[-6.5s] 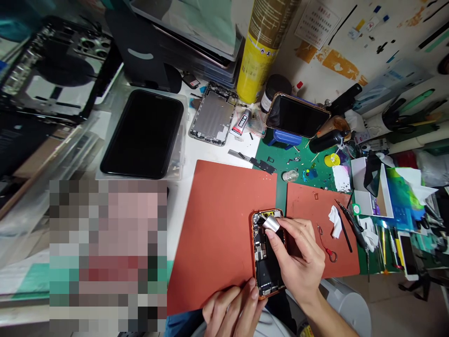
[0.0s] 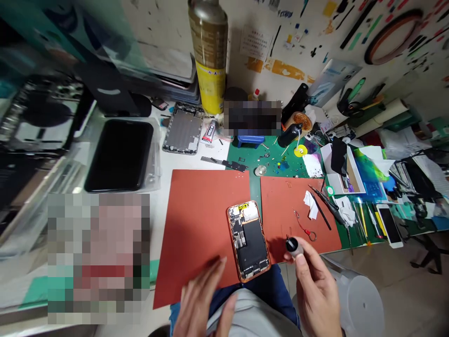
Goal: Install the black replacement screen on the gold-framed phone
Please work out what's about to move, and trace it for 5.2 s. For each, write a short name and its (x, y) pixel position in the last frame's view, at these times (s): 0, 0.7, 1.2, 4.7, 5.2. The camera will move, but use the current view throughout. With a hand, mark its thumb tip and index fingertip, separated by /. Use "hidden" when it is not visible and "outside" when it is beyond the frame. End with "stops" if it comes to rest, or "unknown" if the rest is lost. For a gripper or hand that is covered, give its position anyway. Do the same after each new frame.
gold-framed open phone: (248, 241) (246, 244) (246, 233) (240, 233) (240, 233)
silver bottle cap with applicator brush: (294, 247) (289, 291) (287, 226) (276, 171) (278, 170)
left hand: (222, 283)/(218, 254) (224, 218)/(226, 197) (207, 272)/(199, 239) unknown
right hand: (296, 255)/(293, 240) (304, 304)/(281, 276) (296, 231)/(280, 216) (276, 174)/(278, 169) (277, 175)/(280, 169)

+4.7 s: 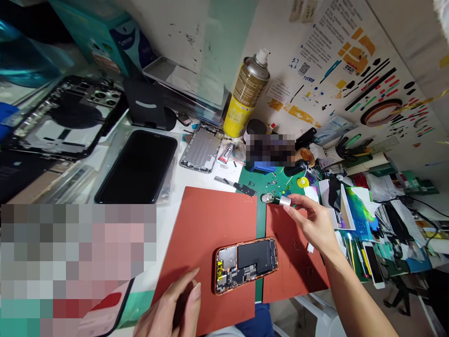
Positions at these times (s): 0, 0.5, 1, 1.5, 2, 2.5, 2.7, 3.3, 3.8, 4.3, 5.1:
silver bottle cap with applicator brush: (285, 201) (286, 201) (289, 203) (253, 257) (239, 259) (238, 259) (236, 260) (235, 259) (235, 256) (237, 255) (239, 268)
right hand: (287, 206)/(286, 199) (287, 206)/(288, 200) (290, 208)/(292, 201) (260, 266)/(254, 252) (246, 267)/(238, 255) (244, 268)/(236, 256) (243, 267)/(235, 256) (243, 266)/(234, 255) (243, 265)/(234, 253) (244, 265)/(236, 253) (242, 281)/(241, 268)

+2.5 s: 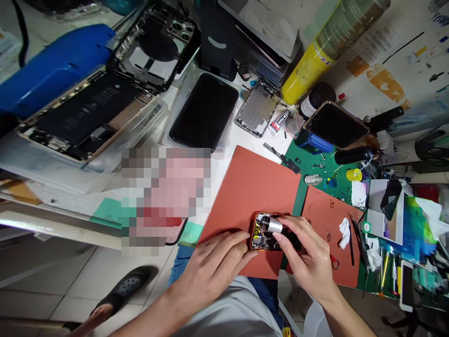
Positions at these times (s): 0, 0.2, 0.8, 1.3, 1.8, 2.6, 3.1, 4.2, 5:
silver bottle cap with applicator brush: (275, 226) (274, 226) (274, 224) (275, 222) (276, 221) (274, 234) (272, 231) (277, 229) (284, 229)
right hand: (279, 235)/(276, 222) (279, 234)/(275, 222) (279, 233)/(275, 221) (279, 232)/(276, 218) (281, 232)/(278, 219) (274, 246)/(279, 234) (272, 241)/(276, 230) (276, 240)/(281, 230) (283, 241)/(289, 232)

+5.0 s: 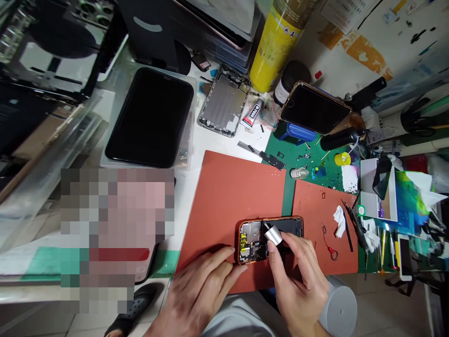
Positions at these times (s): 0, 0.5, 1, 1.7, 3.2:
silver bottle cap with applicator brush: (274, 236) (278, 235) (284, 234) (291, 234) (293, 235)
left hand: (236, 265)/(234, 263) (233, 264)/(234, 264) (235, 263)/(235, 262) (234, 263)/(237, 260) (223, 269)/(237, 258)
right hand: (274, 248)/(278, 240) (279, 246)/(284, 239) (285, 245)/(290, 239) (289, 244)/(296, 238) (292, 245)/(298, 239)

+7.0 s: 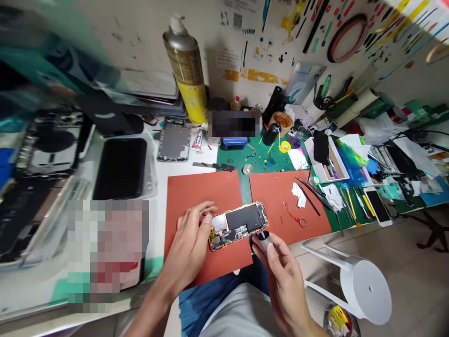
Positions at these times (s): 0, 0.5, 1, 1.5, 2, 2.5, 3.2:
gold-framed open phone: (238, 226) (230, 220) (222, 229) stops
silver bottle cap with applicator brush: (265, 240) (252, 226) (257, 200) (259, 168) (253, 168) (253, 168) (247, 164)
left hand: (208, 215)/(215, 211) (205, 251)/(209, 233) (196, 277)/(195, 249) (191, 246)/(192, 231) (194, 246)/(191, 229) (193, 247)/(191, 230) (194, 247)/(192, 233)
right hand: (271, 244)/(263, 235) (258, 231)/(253, 220) (258, 204)/(258, 196) (260, 173)/(262, 167) (260, 177)/(252, 171) (260, 174)/(253, 167) (249, 164)/(245, 160)

